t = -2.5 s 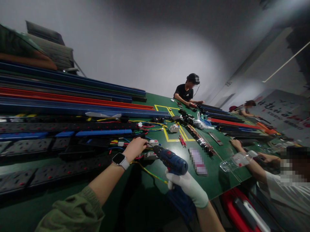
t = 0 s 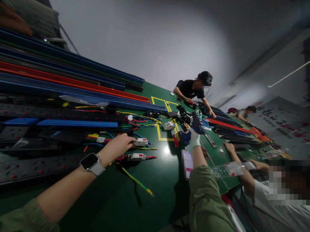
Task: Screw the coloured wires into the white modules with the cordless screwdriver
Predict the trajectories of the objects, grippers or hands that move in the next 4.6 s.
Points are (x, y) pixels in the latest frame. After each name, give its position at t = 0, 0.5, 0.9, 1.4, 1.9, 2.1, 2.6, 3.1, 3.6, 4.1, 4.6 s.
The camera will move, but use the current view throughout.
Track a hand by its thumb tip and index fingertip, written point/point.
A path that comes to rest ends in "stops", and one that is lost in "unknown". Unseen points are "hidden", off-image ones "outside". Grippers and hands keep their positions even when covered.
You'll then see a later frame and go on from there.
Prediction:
blue cordless screwdriver: hidden (194, 130) (194, 130) (194, 130) (194, 130) (194, 130) (194, 130) (194, 130) (194, 130) (194, 127) (203, 136)

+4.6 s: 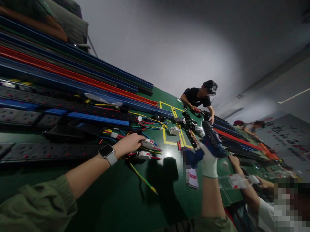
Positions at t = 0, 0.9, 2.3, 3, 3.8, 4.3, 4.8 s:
blue cordless screwdriver: (208, 143) (177, 184) (176, 182) (173, 184) stops
right hand: (200, 142)/(202, 139) (169, 182)/(170, 180) (166, 182)/(167, 183) (167, 189)/(165, 187) unknown

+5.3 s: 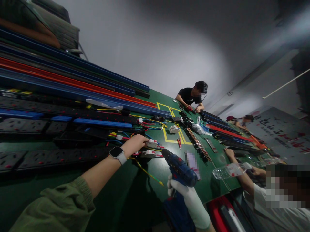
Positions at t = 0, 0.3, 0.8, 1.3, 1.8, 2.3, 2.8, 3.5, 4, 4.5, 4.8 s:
right hand: (174, 176)/(171, 172) (174, 176)/(170, 173) (172, 180)/(170, 178) stops

